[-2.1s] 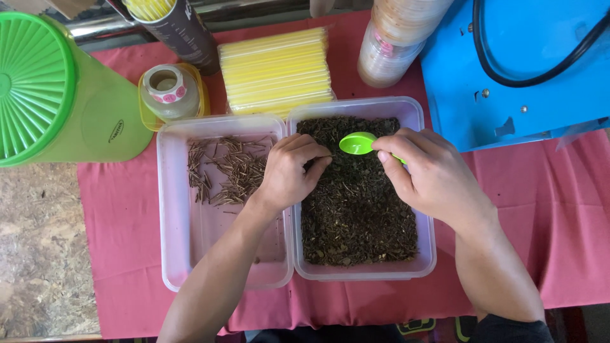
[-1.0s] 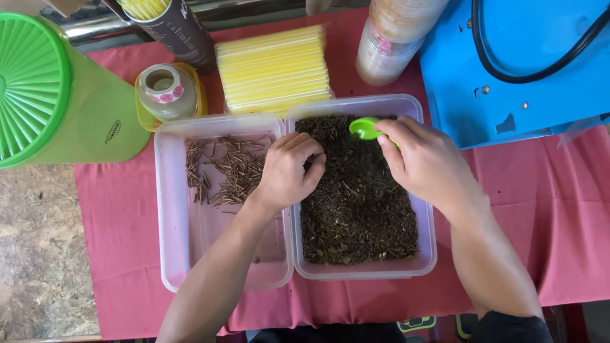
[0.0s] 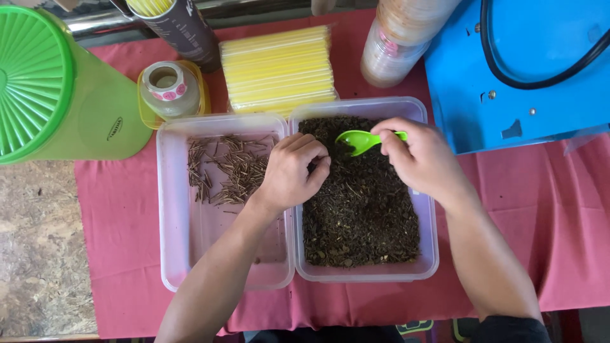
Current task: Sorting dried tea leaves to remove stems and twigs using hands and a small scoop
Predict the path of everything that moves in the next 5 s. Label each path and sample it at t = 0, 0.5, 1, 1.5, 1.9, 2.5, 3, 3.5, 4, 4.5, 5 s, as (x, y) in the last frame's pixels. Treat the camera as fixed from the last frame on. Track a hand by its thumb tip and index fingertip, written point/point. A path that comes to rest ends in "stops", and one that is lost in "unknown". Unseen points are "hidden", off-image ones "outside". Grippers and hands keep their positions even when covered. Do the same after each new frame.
small green plastic scoop: (364, 140) (372, 159) (372, 162) (383, 150) (366, 164) (363, 169) (333, 185) (326, 197) (379, 164) (394, 161) (388, 171)
right hand: (386, 137)/(375, 138) (399, 149)/(386, 157) (396, 149)/(383, 156) (402, 148)/(396, 146) (384, 164)/(379, 162) (382, 172)/(379, 171) (350, 194)/(348, 192) (340, 190)/(336, 198) (400, 167)/(398, 168) (413, 160)/(410, 156) (399, 169)/(397, 186)

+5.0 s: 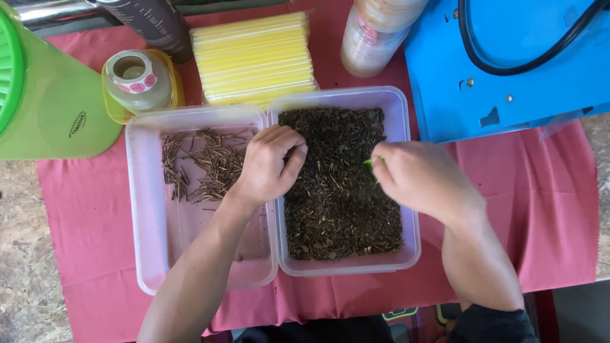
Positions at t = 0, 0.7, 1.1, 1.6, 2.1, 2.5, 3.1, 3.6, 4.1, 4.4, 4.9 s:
small green plastic scoop: (369, 162) (375, 124) (369, 134) (365, 147) (354, 111) (348, 146) (361, 179) (360, 153) (348, 125) (332, 142) (348, 144)
left hand: (304, 146)/(302, 153) (303, 146)/(300, 156) (306, 146)/(301, 155) (305, 145)/(303, 151) (305, 144)/(303, 153) (296, 135)/(298, 144) (298, 140)/(298, 145) (302, 141)/(300, 146) (297, 137)/(300, 143) (297, 138)/(302, 143) (302, 141)/(303, 146)
right hand: (379, 160)/(378, 177) (389, 132)/(381, 125) (384, 130)/(378, 135) (391, 144)/(373, 140) (371, 126)/(359, 114) (353, 145)/(339, 147) (380, 187)/(362, 180) (377, 158)/(366, 154) (367, 133)/(355, 128) (346, 137)/(338, 139) (370, 135)/(356, 142)

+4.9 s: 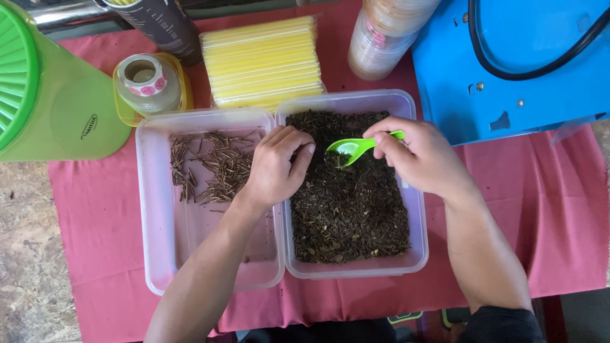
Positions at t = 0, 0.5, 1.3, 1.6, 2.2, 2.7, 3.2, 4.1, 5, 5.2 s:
small green plastic scoop: (357, 147) (375, 138) (381, 137) (387, 128) (379, 120) (390, 164) (370, 161) (386, 146) (374, 154) (383, 139)
right hand: (379, 138)/(365, 145) (395, 131)/(383, 135) (394, 136)/(392, 138) (400, 143)/(401, 139) (394, 123)/(387, 124) (405, 150)/(393, 162) (361, 165)/(363, 182) (399, 139)/(407, 155) (395, 155)/(382, 154) (398, 138)/(398, 147)

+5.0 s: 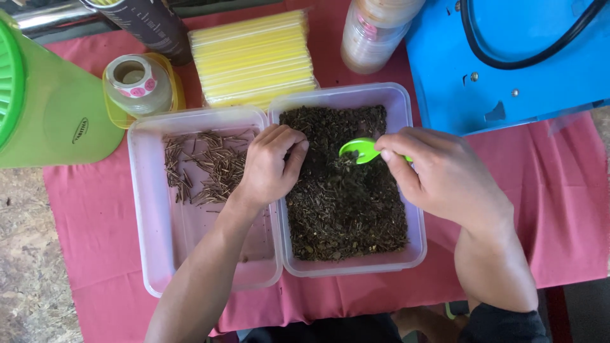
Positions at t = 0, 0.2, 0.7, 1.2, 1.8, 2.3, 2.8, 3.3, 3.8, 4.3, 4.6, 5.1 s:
small green plastic scoop: (367, 150) (376, 134) (375, 149) (371, 158) (364, 161) (365, 146) (348, 158) (350, 154) (350, 154) (364, 143) (373, 139) (367, 157)
left hand: (304, 142)/(304, 147) (304, 140)/(304, 147) (304, 141)/(305, 147) (305, 142)/(304, 147) (304, 142)/(304, 147) (305, 143)/(305, 146) (306, 143)/(307, 146) (306, 144)/(308, 147) (306, 144)/(307, 148) (310, 146)/(313, 148) (316, 152)/(317, 152) (314, 151)/(315, 153)
right hand: (388, 150)/(374, 150) (391, 133)/(392, 142) (390, 134)/(395, 151) (378, 148)/(371, 150) (380, 151)/(377, 159) (381, 145)/(379, 153) (363, 154)/(366, 164) (371, 143)/(366, 152) (374, 140)/(369, 149) (385, 133)/(378, 136) (388, 131)/(395, 144) (385, 145)/(389, 156)

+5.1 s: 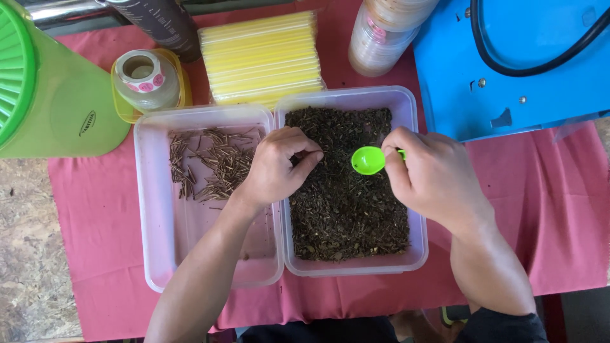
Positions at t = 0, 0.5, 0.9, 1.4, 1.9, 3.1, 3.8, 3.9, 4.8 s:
small green plastic scoop: (374, 159) (352, 161) (356, 168) (357, 158) (363, 153) (376, 181) (375, 170) (368, 168) (363, 167)
right hand: (392, 148)/(395, 158) (366, 148)/(368, 162) (368, 152)/(370, 159) (379, 142)/(376, 153) (382, 147)/(382, 162) (394, 162)/(394, 172) (391, 148)/(393, 160) (386, 148)/(386, 156) (384, 163)/(384, 165)

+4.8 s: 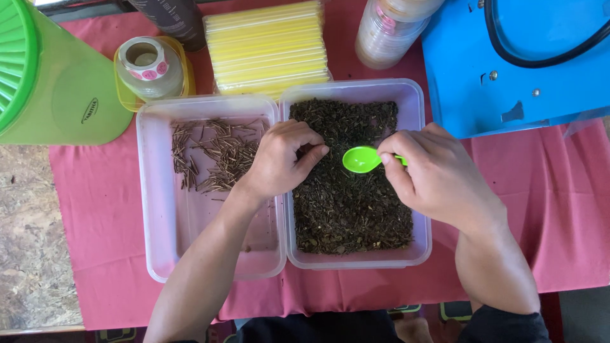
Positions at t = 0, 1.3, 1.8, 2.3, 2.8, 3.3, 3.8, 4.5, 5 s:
small green plastic scoop: (368, 159) (361, 147) (357, 150) (355, 153) (361, 147) (370, 144) (379, 143) (370, 148) (366, 149)
right hand: (389, 156)/(389, 158) (385, 129)/(381, 134) (381, 133)/(376, 140) (376, 143)/(371, 148) (383, 136)/(378, 140) (393, 136)/(387, 139) (406, 123)/(397, 130) (397, 143)/(389, 150) (393, 142)/(385, 150)

